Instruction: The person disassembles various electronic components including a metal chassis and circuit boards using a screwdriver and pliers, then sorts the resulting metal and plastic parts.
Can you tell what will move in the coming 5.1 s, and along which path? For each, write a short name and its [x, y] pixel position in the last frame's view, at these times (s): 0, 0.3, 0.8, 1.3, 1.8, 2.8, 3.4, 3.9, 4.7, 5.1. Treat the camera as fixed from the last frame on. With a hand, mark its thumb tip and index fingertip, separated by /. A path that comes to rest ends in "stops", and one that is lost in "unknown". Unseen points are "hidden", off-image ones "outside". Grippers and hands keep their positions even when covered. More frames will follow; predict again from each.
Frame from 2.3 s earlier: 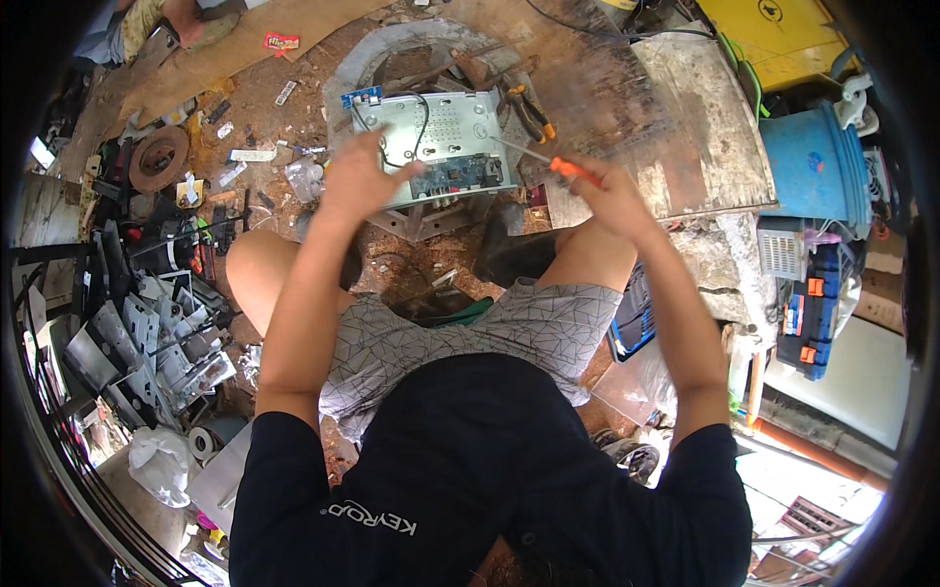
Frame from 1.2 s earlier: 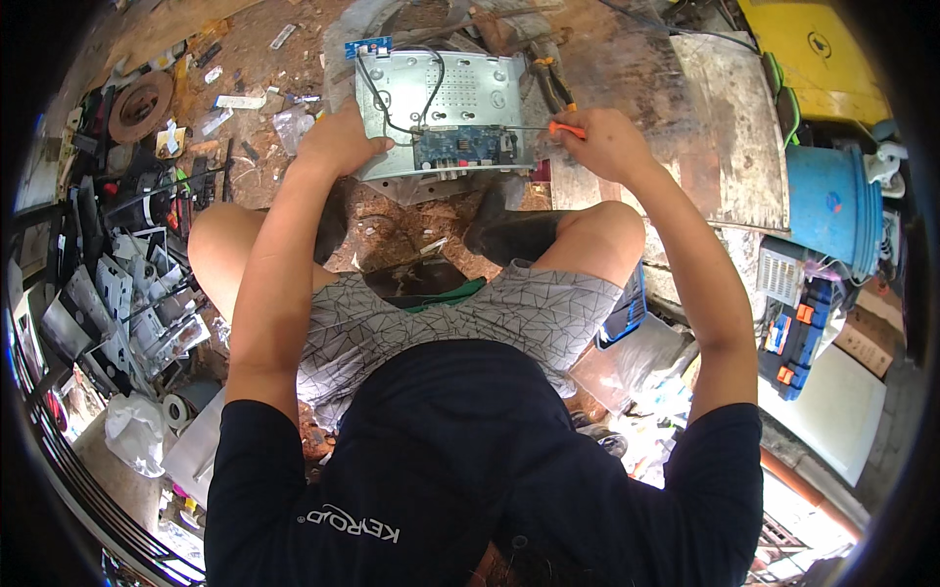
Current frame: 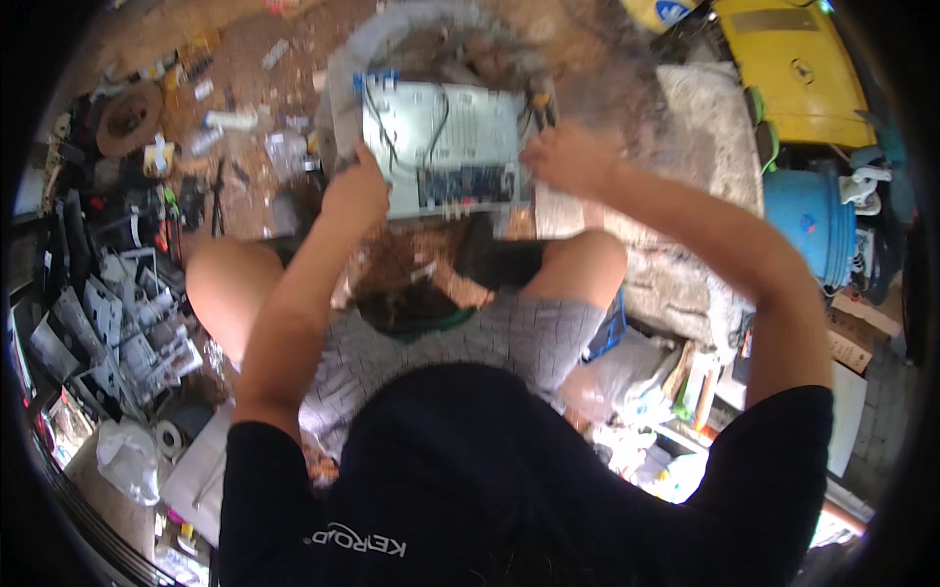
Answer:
orange-handled screwdriver: [538, 148] [535, 144] [546, 152] [556, 160] [527, 152] hidden hidden [544, 149] stops
left hand: [380, 191]/[348, 144] [392, 188]/[354, 141] [380, 194]/[354, 144] [386, 179]/[367, 139] [378, 185]/[357, 139] [379, 186]/[354, 138] [360, 180]/[342, 140] [381, 181]/[352, 133] unknown
right hand: [544, 173]/[533, 162] [540, 170]/[543, 169] [539, 177]/[547, 176] [544, 160]/[546, 168] [531, 162]/[540, 154] [545, 178]/[549, 168] [532, 175]/[541, 166] [553, 157]/[549, 149] [542, 156]/[530, 127] [548, 156]/[531, 125]

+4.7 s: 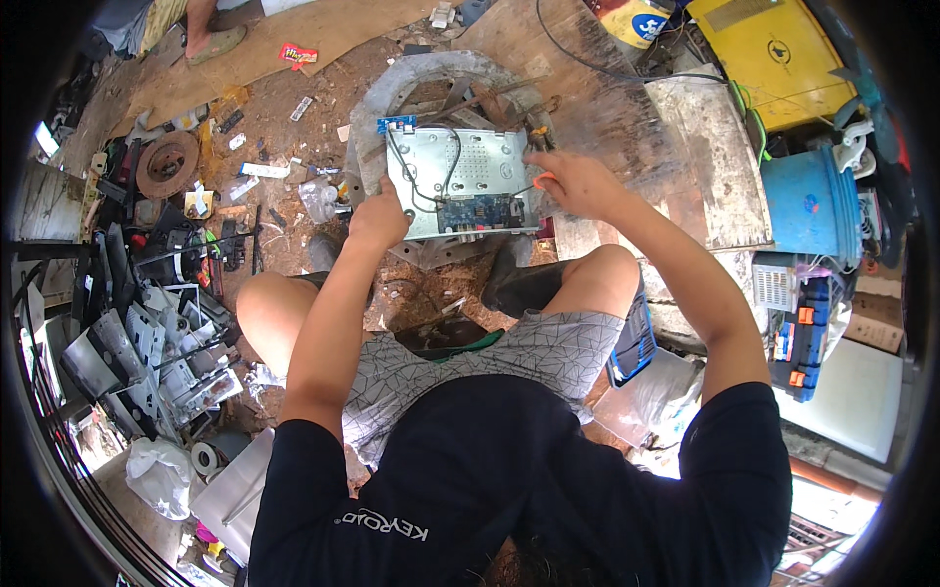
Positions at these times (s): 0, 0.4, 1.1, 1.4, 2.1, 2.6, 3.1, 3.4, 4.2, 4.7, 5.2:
orange-handled screwdriver: [540, 181] [543, 180] [553, 176] [551, 167] [544, 185] [545, 182] [538, 179] [569, 144] [548, 174] [513, 184] [508, 182]
right hand: [544, 182]/[530, 158] [549, 181]/[531, 156] [551, 173]/[545, 147] [549, 168]/[547, 140] [546, 187]/[539, 164] [550, 182]/[542, 153] [543, 185]/[545, 172] [574, 152]/[574, 147] [544, 185]/[546, 164] [514, 193]/[511, 185] [510, 191]/[512, 183]

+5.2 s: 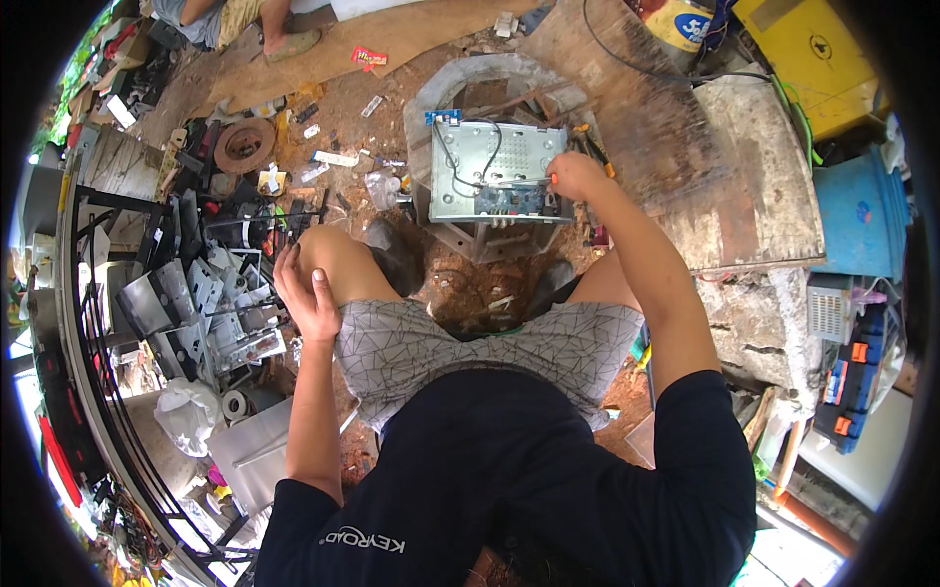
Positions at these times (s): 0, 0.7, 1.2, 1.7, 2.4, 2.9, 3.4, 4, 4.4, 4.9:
orange-handled screwdriver: [551, 179] [574, 160] [612, 194] [520, 178] [504, 168] [511, 170] [491, 180] [507, 164] [489, 166] [502, 155]
left hand: [319, 268]/[294, 246] [316, 269]/[294, 246] [423, 218]/[412, 190] [465, 233]/[464, 193] [478, 231]/[472, 201] [484, 229]/[478, 199] [488, 233]/[479, 205] [492, 227]/[485, 196] [492, 226]/[484, 191] [497, 221]/[484, 186]
right hand: [552, 188]/[555, 180] [566, 164]/[573, 161] [596, 191]/[596, 187] [531, 182]/[525, 174] [508, 172]/[507, 171] [512, 170]/[525, 176] [512, 184]/[523, 184] [511, 167]/[516, 171] [496, 168]/[496, 160] [509, 157]/[504, 148]

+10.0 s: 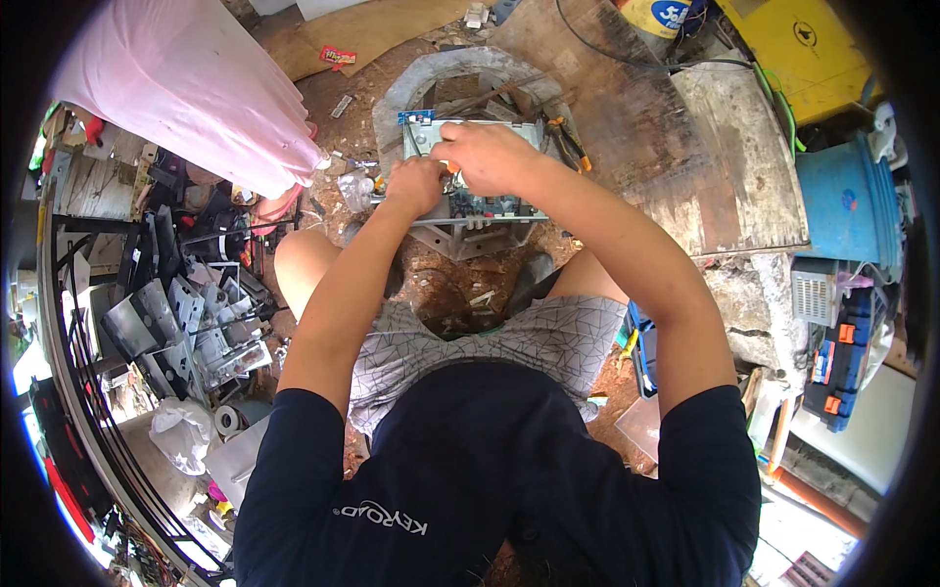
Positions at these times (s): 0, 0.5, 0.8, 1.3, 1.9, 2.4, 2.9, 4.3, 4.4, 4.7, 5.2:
orange-handled screwdriver: [451, 167] [668, 192] [613, 357] [646, 340] [638, 320] hidden hidden hidden hidden hidden hidden
dark circuit board with heatsinks and wires: [141, 569] [141, 569] [141, 569] [141, 569] [141, 569] [141, 569] [141, 569] [164, 574] [162, 577] hidden [443, 560]
left hand: [439, 181]/[443, 174] [443, 176]/[443, 167] [425, 183]/[424, 168] [401, 200]/[400, 185] [396, 181]/[388, 157] [282, 259]/[284, 271] [353, 495]/[354, 497] unknown
right hand: [465, 168]/[453, 154] [679, 209]/[679, 199] [616, 346]/[609, 348] [632, 337]/[633, 343] [626, 316]/[637, 311] [673, 113]/[668, 101] [359, 151]/[348, 126] [199, 167]/[213, 152] [194, 171]/[208, 157] [130, 371]/[131, 362] [152, 506]/[149, 516]

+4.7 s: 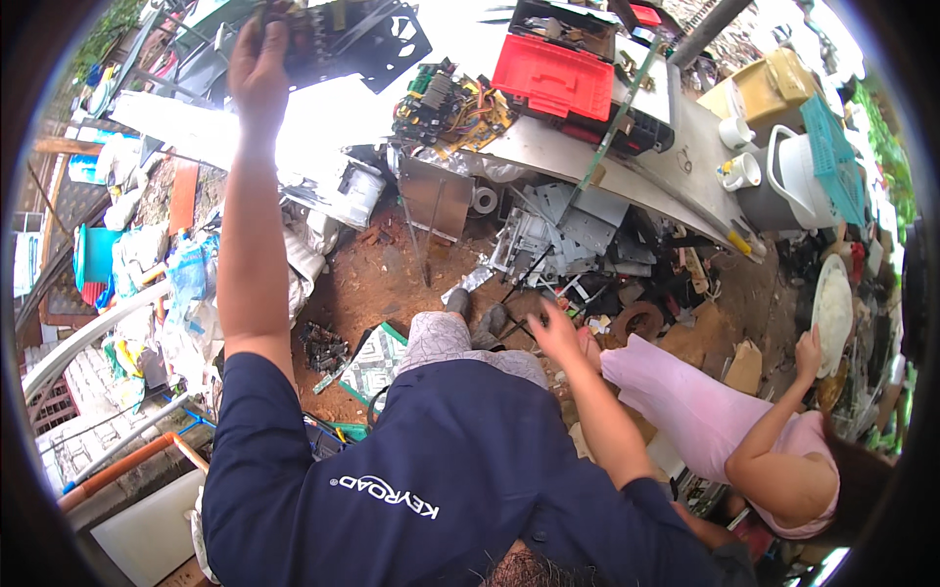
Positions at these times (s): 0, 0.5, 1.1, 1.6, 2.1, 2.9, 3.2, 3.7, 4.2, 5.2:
dark circuit board with heatsinks and wires: [316, 32] [321, 334] [320, 351] stops
yellow circuit board with colored wires: [454, 112] [454, 112] [454, 105] [418, 108] [396, 66] [255, 334] [234, 368] hidden hidden hidden
green circuit board: hidden hidden hidden hidden hidden [458, 45] [458, 45] [458, 45] [452, 40] [288, 326]
left hand: [265, 30]/[276, 16] [266, 349]/[264, 346] [287, 357]/[283, 351] [422, 182]/[418, 187] [456, 146]/[451, 155] [327, 344]/[329, 346] [282, 394]/[283, 395] [347, 343]/[343, 344] [333, 376]/[333, 380] [285, 331]/[296, 320]
right hand: [528, 319]/[542, 300] [481, 143]/[480, 121] [489, 117]/[486, 111] [431, 42]/[439, 37] [457, 12]/[462, 8] [241, 302]/[243, 294] [243, 352]/[238, 346] [384, 63]/[408, 37] [452, 66]/[490, 35] [296, 325]/[292, 284]

